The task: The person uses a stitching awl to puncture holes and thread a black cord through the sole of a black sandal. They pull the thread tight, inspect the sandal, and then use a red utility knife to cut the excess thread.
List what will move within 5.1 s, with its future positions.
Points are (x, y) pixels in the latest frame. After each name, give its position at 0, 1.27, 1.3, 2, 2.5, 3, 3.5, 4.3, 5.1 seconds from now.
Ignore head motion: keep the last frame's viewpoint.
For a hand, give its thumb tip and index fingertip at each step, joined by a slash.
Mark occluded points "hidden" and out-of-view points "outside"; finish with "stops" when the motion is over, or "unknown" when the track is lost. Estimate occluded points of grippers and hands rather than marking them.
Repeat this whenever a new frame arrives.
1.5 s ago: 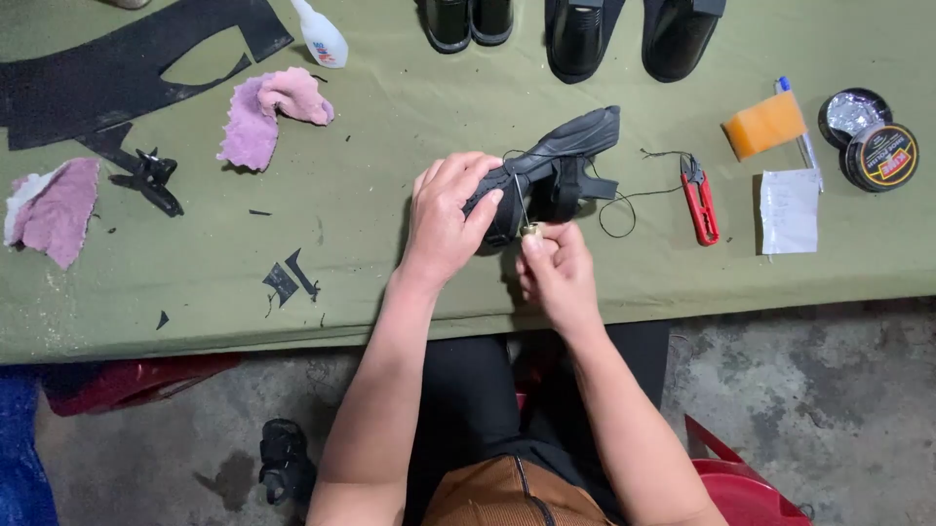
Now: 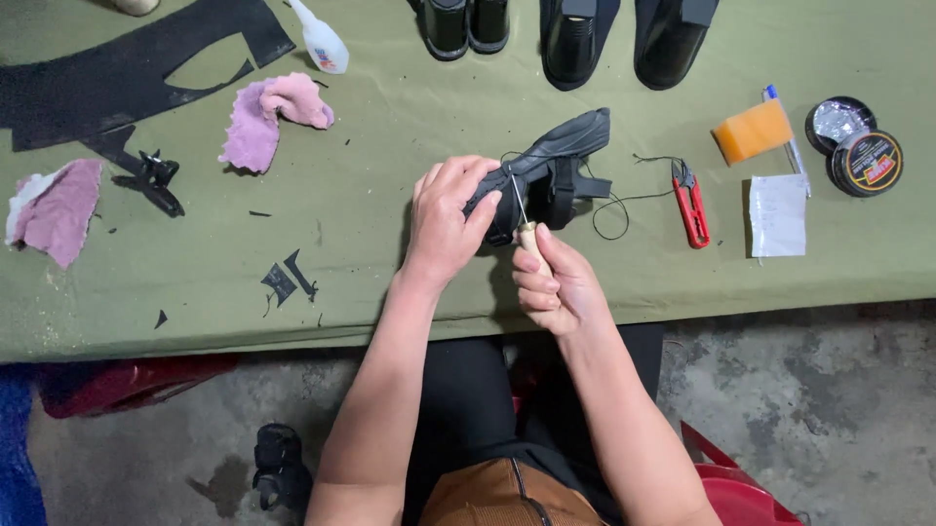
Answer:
black sandal: (532, 175) (527, 184) (526, 183) (527, 196) (522, 194) (516, 191) (520, 195) (526, 216) (525, 216)
wooden-handled stitching awl: (528, 231) (521, 239) (519, 237) (527, 246) (512, 241) (504, 239) (512, 235) (508, 260) (514, 258)
left hand: (497, 195)/(498, 167) (496, 195)/(491, 153) (493, 195)/(486, 147) (487, 181)/(480, 170) (485, 173)/(483, 170) (481, 176)/(478, 169) (486, 183)/(483, 175) (497, 209)/(494, 196) (498, 206)/(493, 195)
right hand: (542, 230)/(521, 233) (524, 239)/(522, 234) (523, 240)/(520, 234) (521, 263)/(536, 256) (511, 255)/(506, 259) (516, 252)/(492, 252) (515, 248)/(513, 251) (515, 272)/(496, 265) (511, 277)/(515, 266)

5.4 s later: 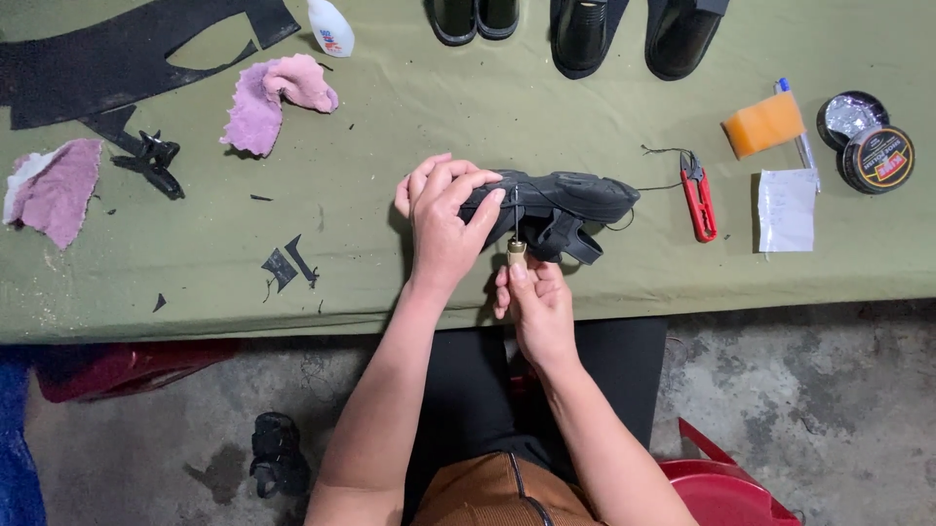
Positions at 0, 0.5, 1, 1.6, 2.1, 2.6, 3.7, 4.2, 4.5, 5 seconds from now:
black thread: (630, 213) (630, 213) (630, 213) (630, 214) (616, 215) (607, 221) (613, 217) stops
left hand: (501, 193)/(498, 183) (500, 200)/(498, 174) (508, 193)/(518, 176) (524, 180)/(522, 194) (523, 184)/(521, 191) (534, 182)/(537, 179) (495, 176)/(509, 160) (508, 197)/(532, 156) (523, 202)/(548, 164) (533, 160)/(602, 118)
right hand: (517, 265)/(514, 257) (511, 267)/(494, 257) (511, 268)/(495, 258) (511, 267)/(495, 260) (509, 266)/(494, 266) (509, 265)/(500, 265) (516, 262)/(506, 262) (518, 257)/(516, 258) stops

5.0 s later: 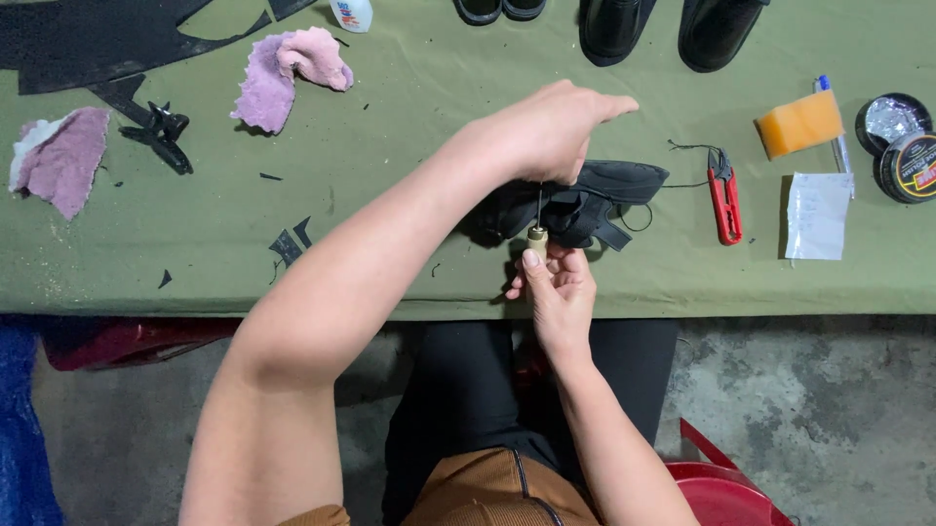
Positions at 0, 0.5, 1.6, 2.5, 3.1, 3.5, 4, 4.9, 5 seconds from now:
black sandal: (562, 197) (562, 197) (562, 197) (558, 189) (564, 184) (568, 168) (560, 164) (550, 181) (550, 184)
wooden-handled stitching awl: (537, 237) (540, 231) (543, 230) (538, 231) (543, 231) (547, 222) (542, 217) (537, 225) (538, 223)
black thread: (639, 209) (643, 205) (645, 202) (673, 187) (679, 188) (674, 182) (654, 178) (655, 211) (657, 210)
left hand: (556, 149)/(632, 108) (560, 169)/(614, 87) (523, 183)/(537, 186) (532, 191)/(531, 165) (533, 184)/(532, 166) (536, 173)/(534, 158) (532, 168)/(530, 147) (520, 181)/(516, 167) (521, 182)/(518, 167)
right hand: (529, 254)/(535, 251) (534, 251)/(537, 248) (536, 246)/(541, 240) (534, 247)/(548, 238) (539, 244)/(549, 236) (543, 239)/(550, 237) (552, 225)/(539, 234) (531, 230)/(547, 232) (533, 230)/(549, 232)

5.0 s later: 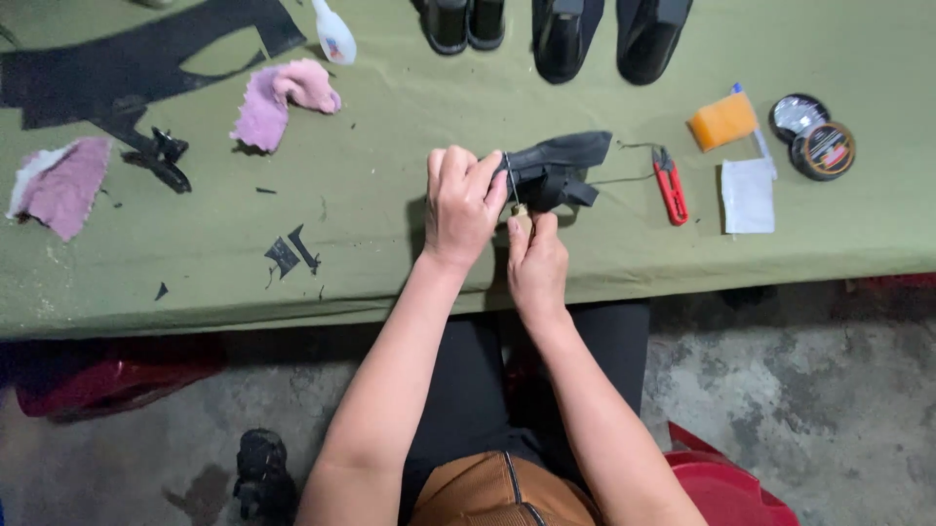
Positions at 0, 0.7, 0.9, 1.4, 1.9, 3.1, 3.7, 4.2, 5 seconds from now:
black sandal: (526, 171) (530, 178) (528, 177) (526, 168) (521, 171) (528, 148) (531, 135) (532, 144) (532, 149)
wooden-handled stitching awl: (519, 212) (516, 222) (518, 220) (519, 219) (510, 222) (514, 201) (515, 190) (517, 199) (516, 200)
black thread: (617, 180) (621, 181) (616, 179) (610, 167) (608, 165) (622, 164) (634, 160) (631, 165) (630, 171)
left hand: (501, 169)/(497, 155) (502, 181)/(497, 163) (501, 179)/(495, 161) (500, 171)/(494, 157) (497, 170)/(491, 159) (501, 145)/(494, 137) (500, 132)/(495, 125) (503, 140)/(500, 135) (503, 142)/(496, 139)
right hand: (515, 217)/(530, 220) (520, 225)/(514, 233) (518, 226)/(516, 236) (518, 231)/(524, 218) (519, 229)/(498, 234) (517, 203)/(509, 210) (517, 190)/(505, 199) (519, 204)/(515, 215) (525, 202)/(504, 211)

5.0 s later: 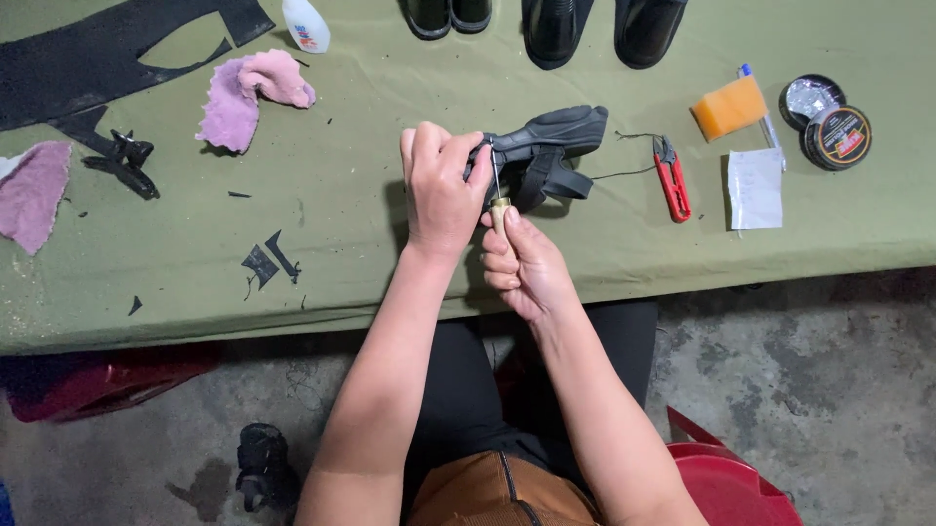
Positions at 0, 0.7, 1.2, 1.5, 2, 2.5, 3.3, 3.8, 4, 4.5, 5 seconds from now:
wooden-handled stitching awl: (500, 206) (505, 209) (500, 211) (499, 213) (497, 215) (500, 215) (514, 218) (512, 221) (506, 222) (506, 227) (504, 217)
left hand: (483, 145)/(476, 142) (482, 146)/(477, 144) (482, 145)/(476, 141) (482, 147)/(476, 142) (478, 150)/(473, 145) (481, 150)/(475, 145) (484, 165)/(480, 158) (486, 166)/(480, 158) (485, 169)/(478, 155) (486, 171)/(485, 158) (482, 161)/(474, 145)
right hand: (509, 208)/(488, 218) (508, 217)/(508, 231) (508, 214)/(485, 223) (508, 215)/(485, 223) (505, 218)/(481, 225) (505, 215)/(486, 225) (511, 228)/(525, 234) (514, 226)/(514, 240) (508, 225)/(501, 233) (518, 231)/(492, 237) (505, 220)/(495, 226)

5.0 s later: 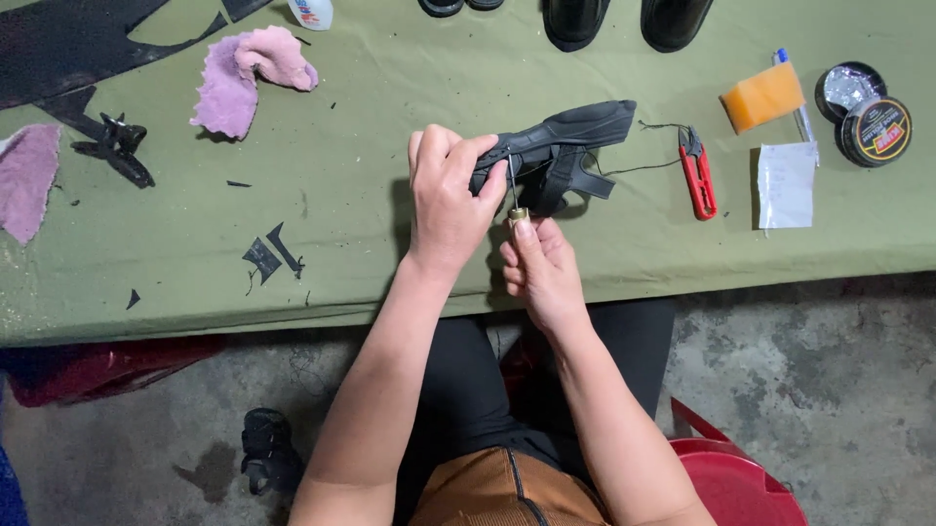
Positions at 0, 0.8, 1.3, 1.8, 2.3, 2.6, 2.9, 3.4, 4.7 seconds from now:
black sandal: (532, 152) (537, 164) (536, 170) (538, 173) (530, 174) (532, 176) (532, 177) (538, 165) (543, 156)
wooden-handled stitching awl: (519, 216) (521, 228) (520, 235) (522, 239) (525, 238) (523, 240) (524, 240) (525, 230) (526, 220)
left hand: (500, 158)/(492, 142) (502, 167)/(498, 157) (503, 168)/(502, 160) (503, 179)/(504, 157) (471, 280)/(480, 247) (481, 203)/(478, 166) (511, 193)/(510, 163) (510, 171)/(507, 163) (511, 159)/(510, 162)
right hand: (521, 220)/(510, 226) (520, 239)/(528, 246) (535, 243)/(506, 247) (534, 243)/(505, 247) (534, 245)/(508, 249) (531, 245)/(507, 249) (533, 244)/(508, 248) (532, 236)/(511, 237) (530, 225)/(521, 235)

